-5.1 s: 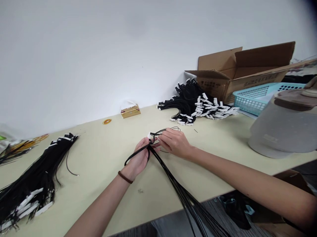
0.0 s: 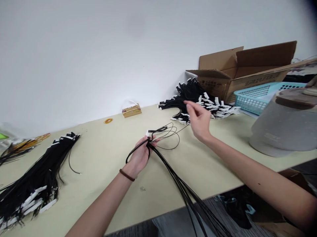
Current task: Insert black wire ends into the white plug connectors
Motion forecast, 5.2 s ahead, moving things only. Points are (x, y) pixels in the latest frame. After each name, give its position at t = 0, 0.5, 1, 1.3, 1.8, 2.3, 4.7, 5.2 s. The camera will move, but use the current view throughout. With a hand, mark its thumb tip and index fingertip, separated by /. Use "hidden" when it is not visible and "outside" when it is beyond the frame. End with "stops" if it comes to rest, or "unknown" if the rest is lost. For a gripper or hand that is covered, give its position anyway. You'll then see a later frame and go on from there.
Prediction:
bundle of black wires: (150, 145) (152, 145) (152, 145) (152, 146) (153, 147) (155, 149) (154, 145) (152, 145)
white plug connector: (148, 134) (149, 133) (149, 133) (149, 133) (151, 134) (155, 135) (151, 133) (148, 133)
left hand: (150, 136)/(151, 138) (151, 136)/(155, 137) (151, 135)/(155, 136) (151, 135)/(155, 138) (153, 136)/(155, 140) (155, 137)/(157, 143) (154, 139)/(154, 139) (151, 137)/(152, 137)

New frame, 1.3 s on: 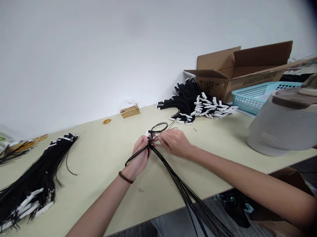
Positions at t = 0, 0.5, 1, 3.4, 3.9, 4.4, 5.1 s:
right hand: (160, 138)/(163, 142) (160, 139)/(163, 142) (159, 139)/(157, 141) (157, 146)/(155, 149) (156, 144)/(152, 145) (184, 106)/(182, 110) (161, 137)/(164, 139)

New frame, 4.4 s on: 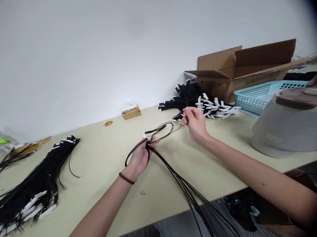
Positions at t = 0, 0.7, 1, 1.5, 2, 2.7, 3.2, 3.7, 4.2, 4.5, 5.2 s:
white plug connector: (145, 135) (147, 135) (147, 135) (146, 134) (148, 135) (153, 137) (152, 136) (150, 135) (150, 135) (151, 136) (145, 135)
left hand: (149, 139)/(150, 140) (150, 139)/(152, 138) (149, 137)/(152, 138) (150, 137)/(152, 138) (150, 137)/(154, 139) (153, 140)/(157, 143) (154, 139)/(155, 141) (153, 140)/(156, 140) (153, 141)/(153, 140) (154, 141)/(153, 141) (149, 139)/(148, 139)
right hand: (185, 107)/(183, 111) (162, 138)/(165, 141) (162, 139)/(165, 141) (163, 137)/(166, 141) (163, 137)/(164, 140) (161, 141)/(159, 143) (162, 138)/(163, 139) (173, 122)/(174, 122) (157, 149)/(154, 152) (159, 148)/(155, 153) (186, 107)/(183, 108)

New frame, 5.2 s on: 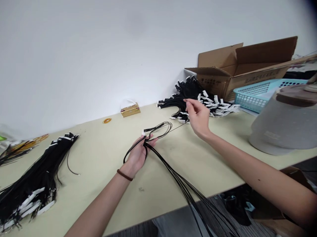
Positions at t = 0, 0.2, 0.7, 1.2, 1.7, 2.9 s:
bundle of black wires: (146, 144) (147, 143) (151, 145) (151, 145) (152, 146) (154, 149)
white plug connector: (144, 132) (145, 132) (148, 132) (148, 132) (149, 133) (153, 134)
left hand: (148, 137)/(147, 137) (149, 136)/(150, 137) (149, 135)/(154, 136) (149, 135)/(153, 138) (150, 136)/(152, 141) (154, 137)/(154, 143)
right hand: (186, 104)/(183, 105) (167, 126)/(166, 129) (160, 137)/(162, 141) (160, 137)/(162, 141) (160, 136)/(162, 140) (160, 139)/(159, 142)

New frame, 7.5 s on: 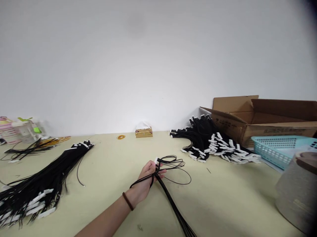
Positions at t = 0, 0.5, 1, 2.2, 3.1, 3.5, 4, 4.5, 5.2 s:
white plug connector: (157, 161) (157, 162) (153, 159) (151, 157) (153, 159) (157, 161) (157, 162) (154, 160) (158, 161)
left hand: (158, 163)/(157, 169) (158, 163)/(158, 169) (156, 162)/(156, 166) (154, 162)/(153, 161) (158, 164)/(157, 164) (160, 167)/(159, 167) (161, 168)/(160, 168) (159, 164)/(162, 164) (162, 167)/(161, 168)

